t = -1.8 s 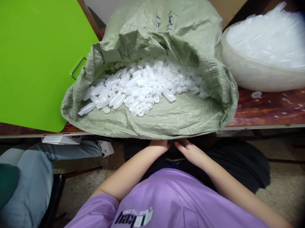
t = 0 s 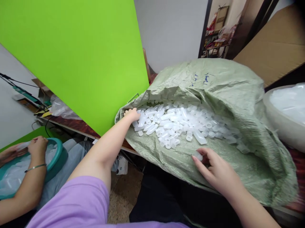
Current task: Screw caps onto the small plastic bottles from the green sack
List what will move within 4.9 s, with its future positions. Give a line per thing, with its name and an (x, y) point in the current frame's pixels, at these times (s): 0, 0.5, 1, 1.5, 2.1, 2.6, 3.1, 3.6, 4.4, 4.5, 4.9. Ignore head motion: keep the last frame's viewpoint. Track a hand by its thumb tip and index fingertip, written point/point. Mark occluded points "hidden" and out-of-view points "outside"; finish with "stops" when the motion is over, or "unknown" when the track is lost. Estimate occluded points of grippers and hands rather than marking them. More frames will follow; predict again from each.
bunch of small plastic bottles: hidden hidden hidden hidden (156, 135) (179, 167) (179, 166) (179, 168) (180, 180) (185, 185) (187, 188)
small translucent cap: (198, 156) (195, 156) (197, 158) (198, 157) (200, 154) (193, 175) (196, 175) (196, 176) (195, 191) (199, 195) (206, 206)
left hand: (141, 115)/(136, 110) (146, 115)/(143, 110) (144, 112)/(142, 110) (146, 112)/(142, 109) (154, 124)/(160, 122) (174, 155)/(176, 151) (176, 157)/(176, 152) (176, 161)/(173, 152) (184, 184)/(179, 165) (191, 195)/(184, 172) (185, 189)/(184, 171)
right hand: (194, 157)/(196, 154) (193, 158)/(194, 156) (195, 159)/(195, 158) (195, 158)/(196, 156) (198, 160)/(196, 150) (200, 190)/(190, 181) (198, 177)/(193, 173) (192, 179)/(192, 173) (200, 184)/(197, 184) (216, 174)/(215, 172) (237, 147)/(240, 144)

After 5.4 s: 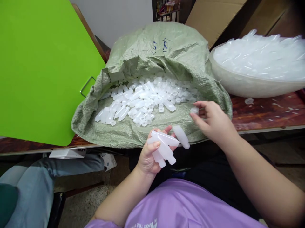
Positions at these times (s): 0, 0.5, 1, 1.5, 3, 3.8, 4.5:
bunch of small plastic bottles: (163, 146) (164, 142) (162, 139) (164, 140) (159, 139) (160, 174) (171, 174)
small translucent cap: (194, 111) (176, 152) (178, 145) (181, 149) (172, 143) hidden hidden
left hand: (161, 143)/(159, 132) (161, 135)/(158, 131) (159, 132)/(155, 130) (161, 133)/(156, 130) (158, 133)/(151, 129) (171, 179)/(168, 165) (178, 191)/(173, 178)
right hand: (192, 115)/(192, 106) (183, 162)/(177, 161) (176, 151)/(176, 146) (179, 152)/(179, 147) (170, 147)/(170, 149) (189, 156)/(186, 152) (158, 124)/(158, 119)

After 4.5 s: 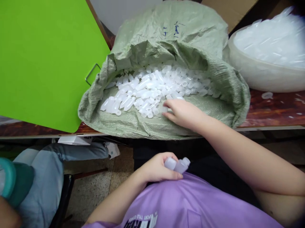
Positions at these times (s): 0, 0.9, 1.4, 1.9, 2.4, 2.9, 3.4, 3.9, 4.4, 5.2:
bunch of small plastic bottles: (176, 165) (176, 166) (178, 166) (179, 162) (179, 162) (177, 164) (176, 164) (172, 154) (173, 166) (177, 155)
small translucent cap: (164, 110) (195, 166) (196, 166) (195, 165) (191, 165) (192, 167) (185, 164) hidden hidden hidden
small translucent cap: hidden hidden hidden hidden hidden hidden hidden hidden (157, 113) (192, 157)
left hand: (183, 181)/(178, 169) (184, 169)/(185, 169) (189, 172)/(187, 171) (191, 173)/(184, 169) (188, 172)/(181, 170) (188, 174)/(182, 171) (188, 168)/(179, 168) (182, 148)/(179, 143) (182, 177)/(186, 156) (189, 163)/(187, 152)
right hand: (166, 115)/(166, 110) (205, 167)/(192, 163) (203, 172)/(191, 165) (197, 169)/(189, 159) (189, 158)/(193, 173) (191, 171)/(187, 165) (183, 152)/(186, 165) (181, 137)/(181, 140) (158, 117)/(155, 111) (203, 163)/(192, 159)

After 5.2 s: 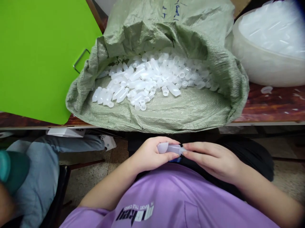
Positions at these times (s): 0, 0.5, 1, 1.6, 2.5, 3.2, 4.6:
bunch of small plastic bottles: (168, 149) (167, 148) (170, 147) (171, 151) (165, 140) (164, 149) (174, 148)
small translucent cap: hidden hidden hidden hidden hidden (160, 116) (183, 148)
left hand: (179, 156)/(179, 145) (179, 157)/(178, 155) (177, 154)/(176, 147) (179, 159)/(177, 154) (175, 141)/(173, 139) (162, 142)/(165, 144) (174, 139)/(168, 154)
right hand: (194, 156)/(182, 153) (186, 158)/(181, 157) (183, 152)/(179, 148) (180, 161)/(179, 156) (170, 135)/(171, 139) (159, 121)/(155, 117) (183, 147)/(182, 154)

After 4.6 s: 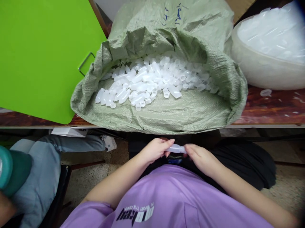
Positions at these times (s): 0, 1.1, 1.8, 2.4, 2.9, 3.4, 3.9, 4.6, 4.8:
bunch of small plastic bottles: (175, 149) (176, 161) hidden hidden hidden hidden hidden hidden hidden
bunch of small plastic bottles: hidden hidden hidden (104, 98) (102, 91) (151, 145) (162, 153) (168, 146) (168, 146)
small translucent cap: (183, 149) (185, 164) hidden hidden hidden hidden hidden hidden hidden
small translucent cap: hidden hidden hidden (155, 102) (170, 123) (169, 136) (173, 159) (180, 151) (180, 152)
left hand: (174, 140)/(168, 154) (178, 151)/(172, 161) (171, 151)/(175, 146) (110, 101)/(98, 92) (106, 99)/(97, 89) (152, 164)/(159, 137) (157, 163)/(168, 159) (167, 157)/(168, 152) (167, 157)/(167, 152)
right hand: (183, 148)/(182, 155) (180, 165)/(188, 170) (178, 140)/(176, 143) (155, 103)/(156, 99) (168, 128)/(166, 120) (170, 141)/(162, 133) (185, 167)/(173, 166) (179, 154)/(177, 152) (180, 150)/(178, 155)

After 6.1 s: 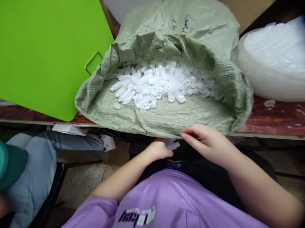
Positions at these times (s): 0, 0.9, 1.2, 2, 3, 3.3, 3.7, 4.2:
bunch of small plastic bottles: hidden (175, 154) (175, 158) (176, 154) (174, 145) (174, 145) (165, 148) (169, 151)
small translucent cap: hidden (192, 158) (185, 164) (186, 157) hidden hidden hidden hidden
small translucent cap: (171, 98) (171, 98) (171, 98) (171, 98) (171, 98) (171, 98) (172, 104) (179, 151)
left hand: (172, 154)/(173, 144) (187, 173)/(175, 154) (185, 180)/(176, 162) (184, 169)/(173, 156) (178, 159)/(174, 146) (174, 150)/(175, 147) (171, 157)/(170, 149) (177, 161)/(176, 158)
right hand: (181, 136)/(179, 138) (196, 165)/(188, 163) (193, 171)/(184, 163) (186, 159)/(182, 158) (183, 152)/(183, 149) (181, 113)/(181, 111) (171, 110)/(171, 104) (187, 157)/(176, 151)

